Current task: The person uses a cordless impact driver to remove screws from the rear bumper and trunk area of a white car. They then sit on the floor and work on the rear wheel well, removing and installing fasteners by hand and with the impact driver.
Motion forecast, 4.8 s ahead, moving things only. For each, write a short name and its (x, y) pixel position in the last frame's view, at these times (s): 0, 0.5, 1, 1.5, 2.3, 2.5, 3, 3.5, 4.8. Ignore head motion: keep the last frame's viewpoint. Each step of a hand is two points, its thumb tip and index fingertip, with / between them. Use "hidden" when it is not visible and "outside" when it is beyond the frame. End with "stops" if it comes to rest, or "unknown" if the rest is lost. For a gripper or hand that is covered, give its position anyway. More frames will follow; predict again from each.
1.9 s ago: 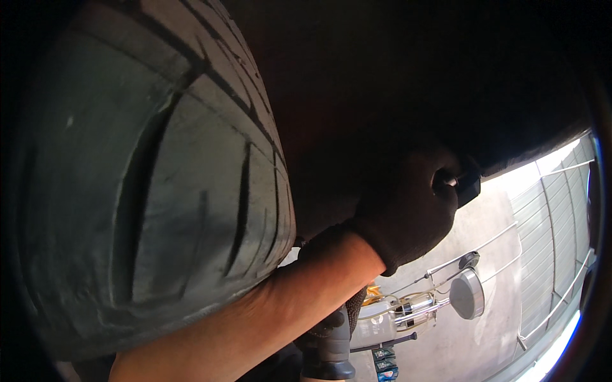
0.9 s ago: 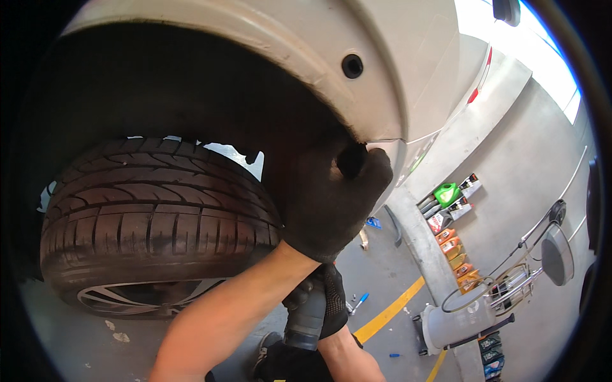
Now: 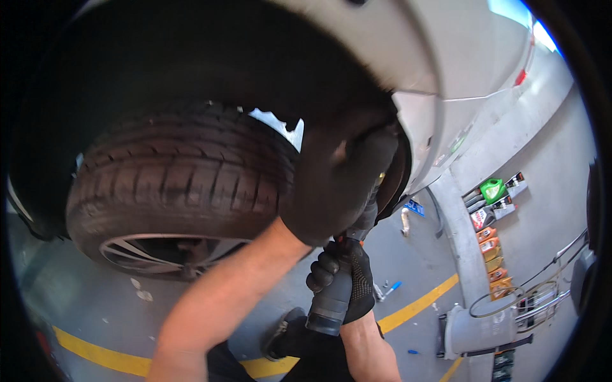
black cordless impact driver: (346, 250) (385, 237) (383, 230) (390, 229) (340, 312) (342, 305) (338, 301) (350, 299) (379, 298)
left hand: (396, 138)/(396, 132) (355, 185)/(359, 170) (313, 210)/(318, 188) (303, 217)/(307, 194) (423, 166)/(411, 146) (431, 134)/(417, 152) (426, 153)/(411, 163) (420, 166)/(413, 151) (428, 144)/(441, 130)
right hand: (357, 245)/(339, 248) (390, 252)/(362, 256) (382, 244)/(362, 251) (391, 247)/(364, 250) (370, 255)/(344, 248) (367, 254)/(342, 246) (359, 250)/(340, 238) (364, 252)/(345, 249) (402, 269)/(356, 266)

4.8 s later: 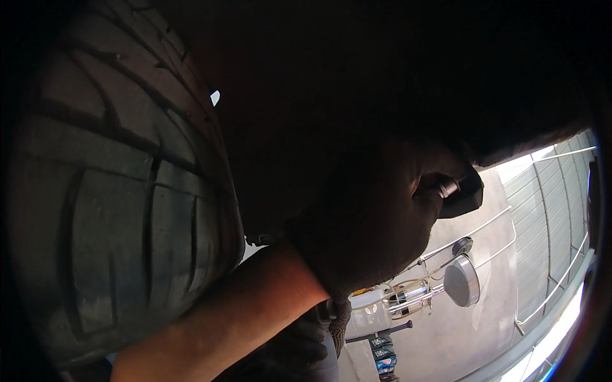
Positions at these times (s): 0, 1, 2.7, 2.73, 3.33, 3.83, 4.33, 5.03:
black cordless impact driver: (323, 329) (215, 339) (274, 262) (274, 262) (278, 259) (289, 252) (287, 245) (288, 243)
left hand: (446, 191)/(462, 184) (428, 182)/(417, 155) (434, 162)/(416, 140) (431, 164)/(414, 141) (422, 159)/(412, 140) (403, 147)/(423, 128) (415, 137)/(410, 113) (431, 144)/(425, 121)
right hand: (337, 294)/(287, 298) (225, 275)/(203, 264) (264, 306)/(247, 290) (264, 308)/(246, 290) (271, 303)/(248, 287) (278, 293)/(258, 276) (282, 288)/(260, 277) (283, 285)/(263, 280)

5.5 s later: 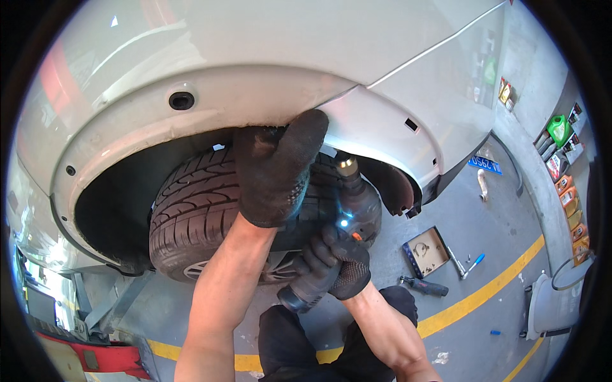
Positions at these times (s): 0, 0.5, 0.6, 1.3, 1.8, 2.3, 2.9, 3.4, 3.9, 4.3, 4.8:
black cordless impact driver: (352, 218) (359, 212) (358, 211) (357, 210) (356, 201) (352, 205) (352, 204) (375, 203) (370, 280) (373, 253) (375, 225)
left hand: (326, 124)/(316, 104) (324, 128)/(317, 105) (320, 125)/(314, 106) (317, 121)/(310, 95) (366, 99)/(341, 79) (337, 110)/(320, 81) (338, 113)/(321, 85) (348, 104)/(362, 77) (373, 61)/(395, 46) (365, 55)/(381, 54) (379, 86)/(390, 59)
right hand: (339, 245)/(335, 242) (345, 237)/(334, 230) (347, 236)/(334, 230) (334, 223)/(326, 217) (335, 215)/(328, 207) (332, 215)/(326, 210) (334, 216)/(327, 211) (385, 207)/(354, 215) (393, 204)/(355, 207) (365, 193)/(338, 203) (389, 217)/(368, 227)

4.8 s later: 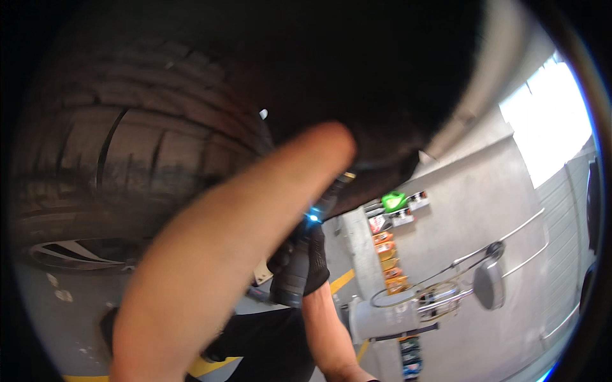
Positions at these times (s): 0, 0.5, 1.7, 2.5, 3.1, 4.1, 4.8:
black cordless impact driver: (306, 234) (277, 248) (352, 323) (341, 308) (327, 317) hidden (436, 193)
left hand: (414, 160)/(416, 147) (350, 123)/(343, 123) (233, 281)/(235, 270) (255, 269)/(254, 267) (338, 325)/(333, 325) (409, 252)/(403, 256) (442, 171)/(440, 171)
right hand: (323, 230)/(299, 234) (275, 257)/(260, 263) (353, 324)/(347, 327) (340, 309)/(335, 312) (327, 317)/(323, 321) (420, 299)/(422, 302) (427, 203)/(424, 205)

